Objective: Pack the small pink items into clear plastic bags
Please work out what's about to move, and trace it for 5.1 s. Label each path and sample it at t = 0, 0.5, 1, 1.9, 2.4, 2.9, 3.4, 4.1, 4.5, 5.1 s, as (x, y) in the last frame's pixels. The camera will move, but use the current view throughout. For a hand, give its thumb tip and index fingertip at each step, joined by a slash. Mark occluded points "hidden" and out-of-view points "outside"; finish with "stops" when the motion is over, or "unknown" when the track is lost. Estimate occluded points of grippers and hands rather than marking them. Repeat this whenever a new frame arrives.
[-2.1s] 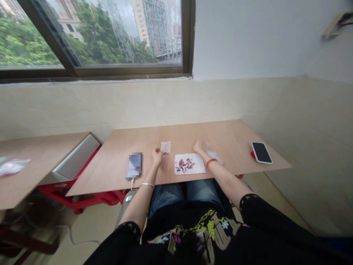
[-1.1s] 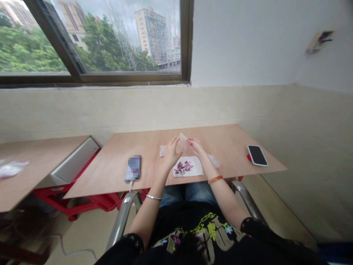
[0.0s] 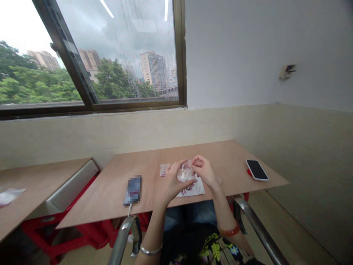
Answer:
clear plastic zip bag: (185, 172) (183, 171) (184, 170) (185, 175) (184, 174) (183, 173) (175, 171) (175, 171) (176, 173) (180, 179)
left hand: (194, 181)/(188, 162) (192, 178)/(186, 162) (193, 178)/(187, 160) (196, 182)/(189, 163) (194, 180)/(188, 161) (191, 177)/(184, 163) (181, 170)/(177, 164) (180, 170)/(177, 162) (185, 174)/(178, 163) (190, 180)/(186, 171)
right hand: (189, 166)/(194, 165) (188, 167)/(193, 165) (188, 165)/(195, 165) (191, 167)/(194, 167) (194, 173)/(191, 167) (195, 164)/(189, 168) unknown

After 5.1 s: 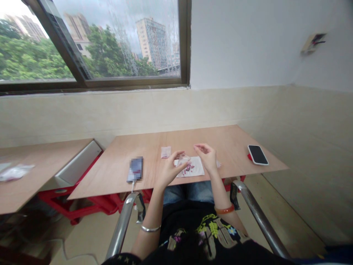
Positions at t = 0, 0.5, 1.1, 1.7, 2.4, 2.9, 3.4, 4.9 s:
right hand: (195, 148)/(194, 148) (192, 152)/(192, 152) (192, 171)/(191, 168) (192, 157)/(193, 156) (189, 152)/(189, 152) (185, 174)/(186, 174) (185, 176)/(184, 176) unknown

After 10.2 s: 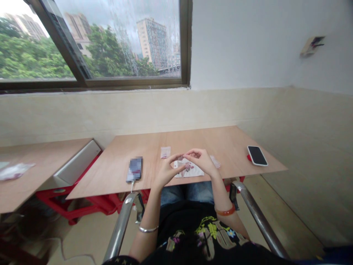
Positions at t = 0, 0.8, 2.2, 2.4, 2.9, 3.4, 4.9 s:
clear plastic zip bag: (180, 164) (182, 164) (183, 157) (179, 155) (175, 154) (173, 156) (184, 158)
left hand: (188, 165)/(186, 157) (186, 162)/(183, 155) (184, 165)/(183, 165) (181, 164)/(181, 163) (177, 162)/(178, 158) (179, 163)/(179, 159) (186, 161)/(190, 163)
right hand: (184, 156)/(185, 157) (186, 161)/(186, 151) (188, 165)/(187, 166) (193, 158)/(192, 160) (187, 172)/(188, 172) (190, 164)/(189, 164) (185, 149)/(185, 151)

